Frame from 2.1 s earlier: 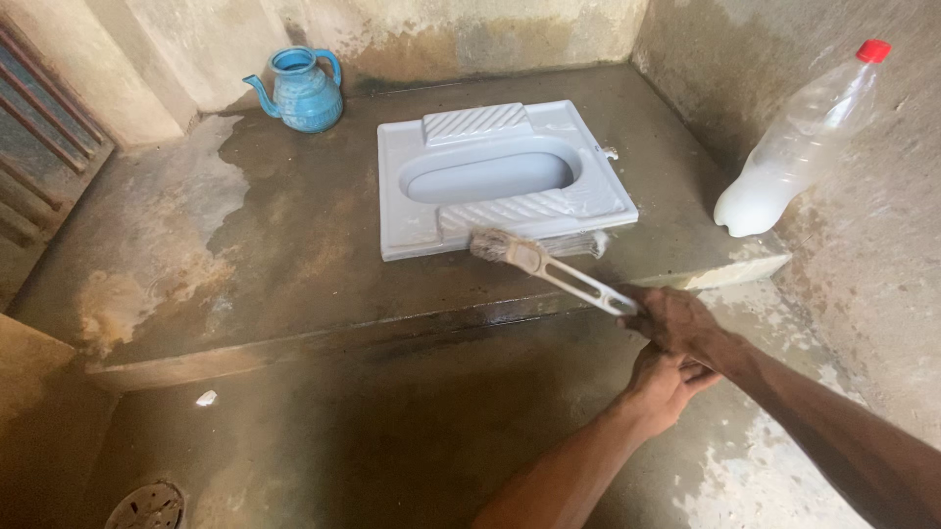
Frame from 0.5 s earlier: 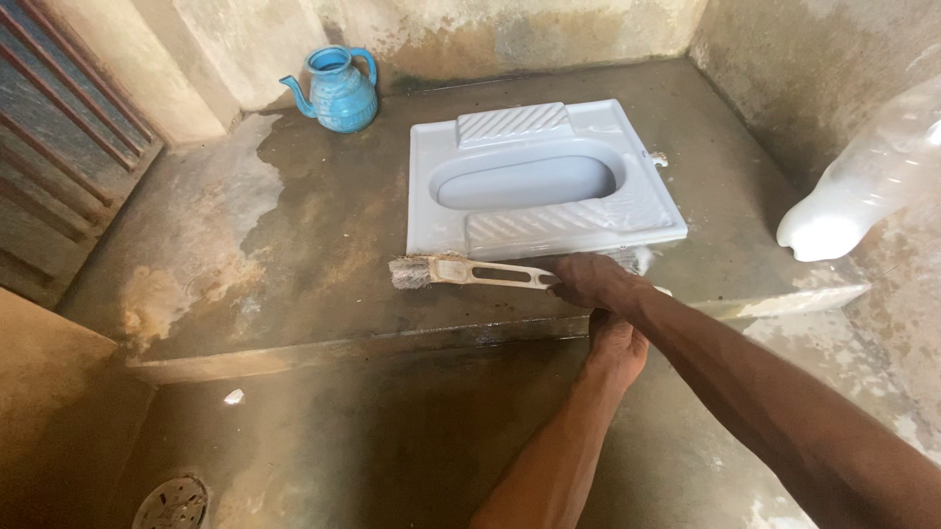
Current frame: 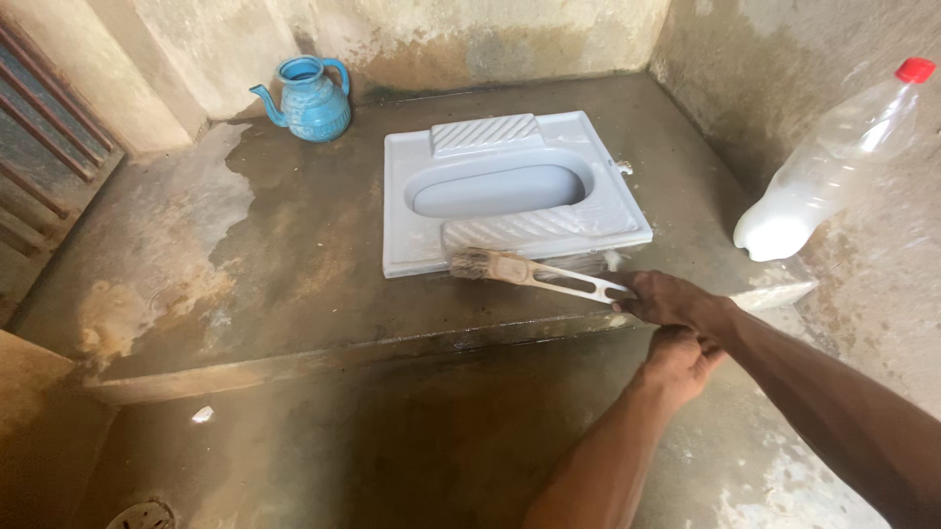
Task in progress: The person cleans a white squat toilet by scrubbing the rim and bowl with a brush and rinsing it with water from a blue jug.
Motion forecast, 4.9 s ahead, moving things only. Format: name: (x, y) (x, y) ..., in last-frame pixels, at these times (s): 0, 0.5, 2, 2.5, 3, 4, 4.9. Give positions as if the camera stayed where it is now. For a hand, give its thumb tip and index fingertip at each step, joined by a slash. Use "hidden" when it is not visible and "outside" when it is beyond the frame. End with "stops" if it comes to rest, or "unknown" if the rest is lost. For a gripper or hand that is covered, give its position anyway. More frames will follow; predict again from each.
white long-handled toilet brush: (556, 279) (499, 291) (535, 248) (498, 245) (472, 249) (468, 261) (419, 228)
left hand: (705, 314)/(716, 318) (622, 332)/(636, 332) (548, 332)/(553, 341) (528, 341)/(528, 345) (518, 340)/(521, 344) (508, 338)/(516, 346) (449, 300)/(451, 302)
right hand: (610, 304)/(598, 274) (549, 323)/(534, 287) (527, 293)/(539, 281) (499, 301)/(510, 284) (479, 301)/(485, 284) (478, 311)/(489, 291) (422, 271)/(437, 265)

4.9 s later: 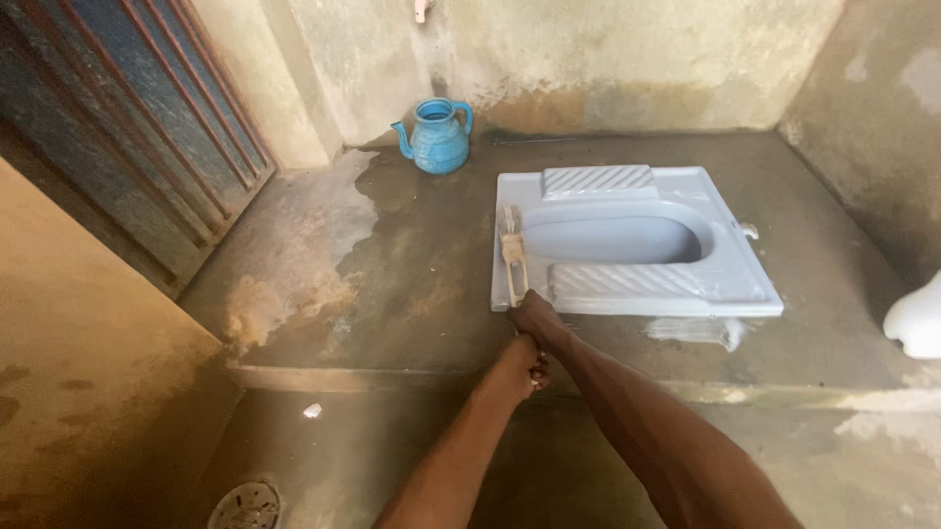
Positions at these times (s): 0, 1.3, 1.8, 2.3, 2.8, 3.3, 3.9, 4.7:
white long-handled toilet brush: (516, 270) (512, 226) (516, 221) (527, 222) (537, 226) (533, 224) (511, 226) (537, 229)
left hand: (536, 345)/(539, 348) (522, 292)/(523, 291) (537, 291)/(540, 295) (547, 292)/(552, 297) (549, 297)/(550, 298) (550, 300)/(552, 303) (551, 299)/(555, 303) (557, 299)/(559, 303)
right hand: (513, 311)/(527, 307) (507, 263)/(525, 240) (515, 261)/(532, 240) (526, 262)/(543, 239) (531, 265)/(551, 242) (527, 264)/(549, 242) (512, 265)/(528, 242) (532, 267)/(553, 246)

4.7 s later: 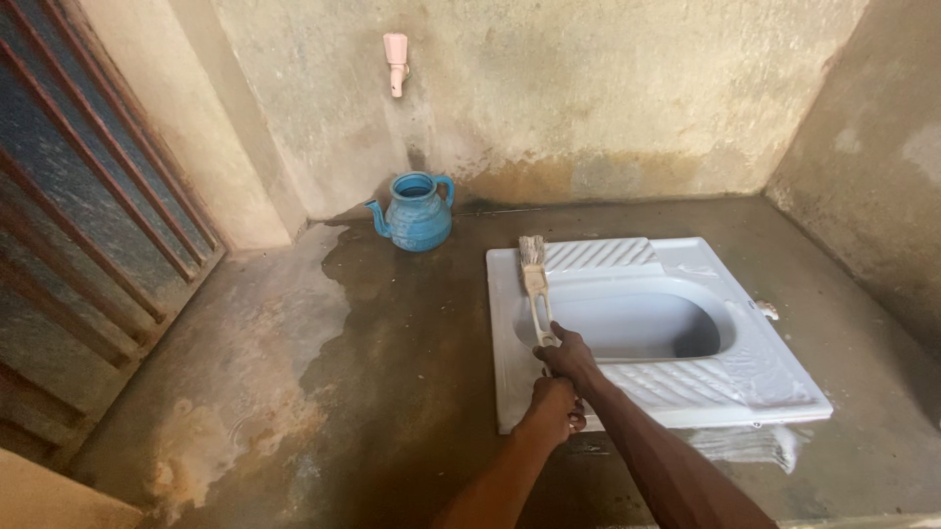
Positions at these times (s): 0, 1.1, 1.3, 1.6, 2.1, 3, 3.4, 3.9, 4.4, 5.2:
white long-handled toilet brush: (538, 306) (511, 309) (526, 301) (518, 303) (513, 297) (511, 293) (514, 290) (508, 289) (512, 287) (526, 291)
left hand: (568, 386)/(571, 391) (557, 382)/(563, 387) (559, 375)/(563, 383) (538, 369)/(546, 383) (545, 365)/(554, 379) (545, 362)/(552, 367) (550, 364)/(557, 371) (543, 358)/(553, 367) (544, 358)/(546, 367) (544, 365)/(550, 374)
right hand: (538, 351)/(557, 323) (515, 350)/(531, 320) (524, 343)/(543, 313) (516, 351)/(533, 317) (516, 345)/(529, 310) (515, 336)/(528, 303) (513, 337)/(528, 304) (513, 336)/(525, 305) (514, 335)/(528, 305) (517, 334)/(538, 303)

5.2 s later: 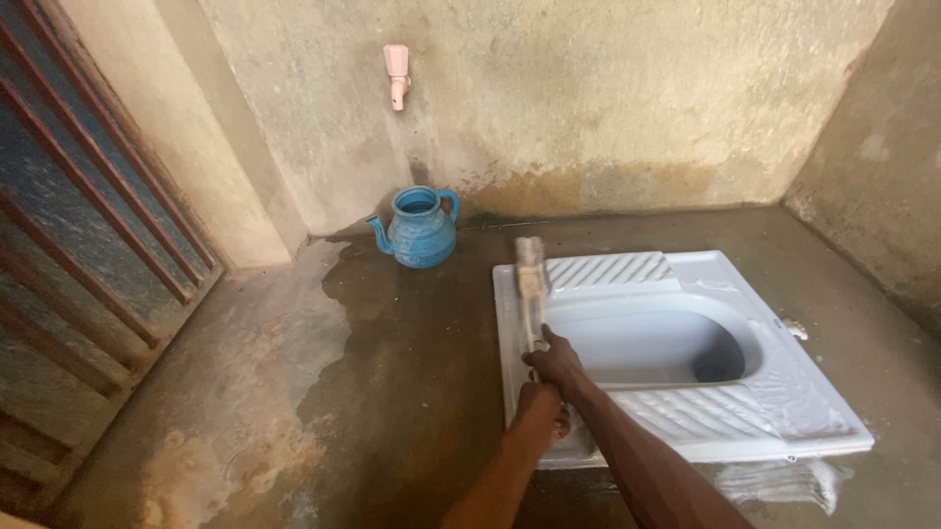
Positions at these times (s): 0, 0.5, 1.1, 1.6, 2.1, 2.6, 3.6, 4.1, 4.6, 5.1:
white long-handled toilet brush: (534, 310) (514, 315) (514, 314) (520, 326) (523, 356) (530, 362) (523, 360) (514, 320) (524, 379) (525, 345)
left hand: (554, 389)/(561, 398) (553, 394)/(559, 404) (554, 396)/(558, 402) (572, 410)/(579, 418) (567, 464)/(574, 474) (574, 463)/(581, 475) (553, 474)/(562, 482) (541, 397)/(548, 407) (558, 497)/(564, 505) (556, 435)/(563, 440)
right hand: (525, 356)/(546, 322) (517, 367)/(532, 330) (521, 367)/(535, 330) (527, 380)/(541, 340) (522, 420)/(540, 370) (532, 429)/(548, 382) (523, 424)/(540, 385) (509, 365)/(529, 335) (523, 446)/(544, 400) (521, 395)/(543, 360)

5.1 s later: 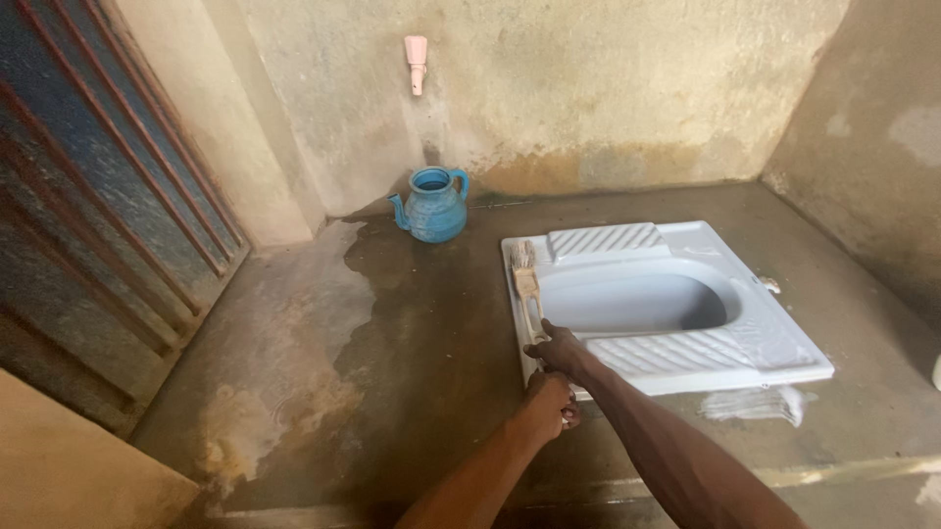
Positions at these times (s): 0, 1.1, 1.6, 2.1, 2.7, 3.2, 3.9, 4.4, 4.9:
white long-handled toilet brush: (531, 306) (530, 299) (545, 270) (569, 264) (577, 270) (549, 268) (588, 268) (615, 269) (623, 265)
left hand: (560, 381)/(566, 385) (548, 372)/(550, 381) (549, 348)/(551, 354) (571, 343)/(574, 349) (570, 349)/(570, 353) (564, 343)/(565, 349) (598, 349)/(601, 353) (612, 341)/(609, 343) (617, 338)/(618, 337)
right hand: (528, 348)/(547, 320) (520, 340)/(544, 311) (530, 310)/(555, 283) (550, 300)/(577, 278) (557, 307)/(583, 292) (538, 308)/(562, 289) (574, 311)/(599, 293) (593, 303)/(623, 291) (600, 300)/(631, 289)

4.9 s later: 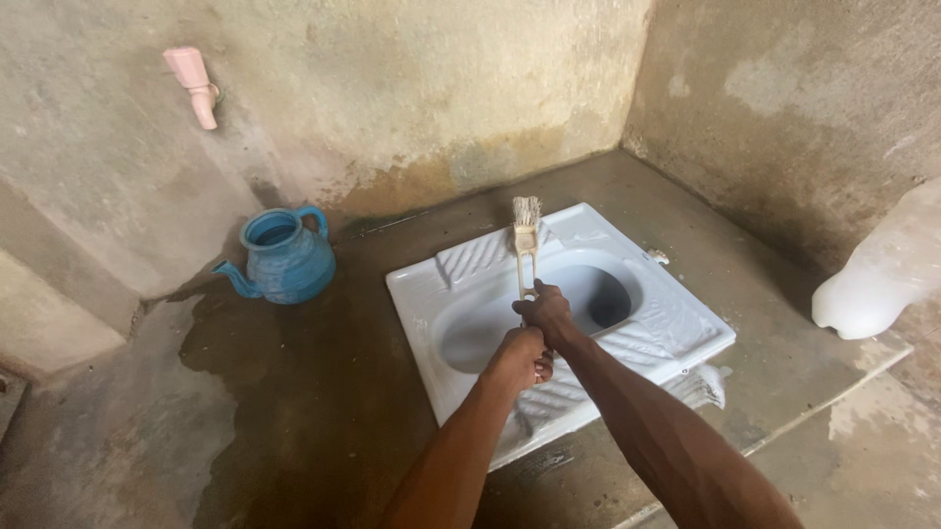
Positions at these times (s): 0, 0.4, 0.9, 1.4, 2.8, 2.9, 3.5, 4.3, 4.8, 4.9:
white long-handled toilet brush: (526, 264) (476, 273) (522, 265) (510, 266) (489, 268) (532, 261) (491, 276) (537, 252) (491, 265) (524, 257)
left hand: (541, 344)/(542, 344) (528, 343)/(533, 352) (541, 339)/(543, 340) (549, 343)/(551, 346) (546, 348)/(552, 353) (556, 340)/(561, 346) (550, 352)/(556, 358) (550, 328)/(547, 328) (542, 339)/(548, 345) (549, 339)/(549, 342)
right hand: (514, 307)/(540, 285) (486, 321)/(497, 288) (512, 305)/(536, 282) (515, 311)/(533, 281) (502, 320)/(515, 285) (524, 307)/(545, 279) (507, 328)/(517, 294) (522, 289)/(549, 266) (503, 314)/(514, 281) (516, 305)/(536, 277)

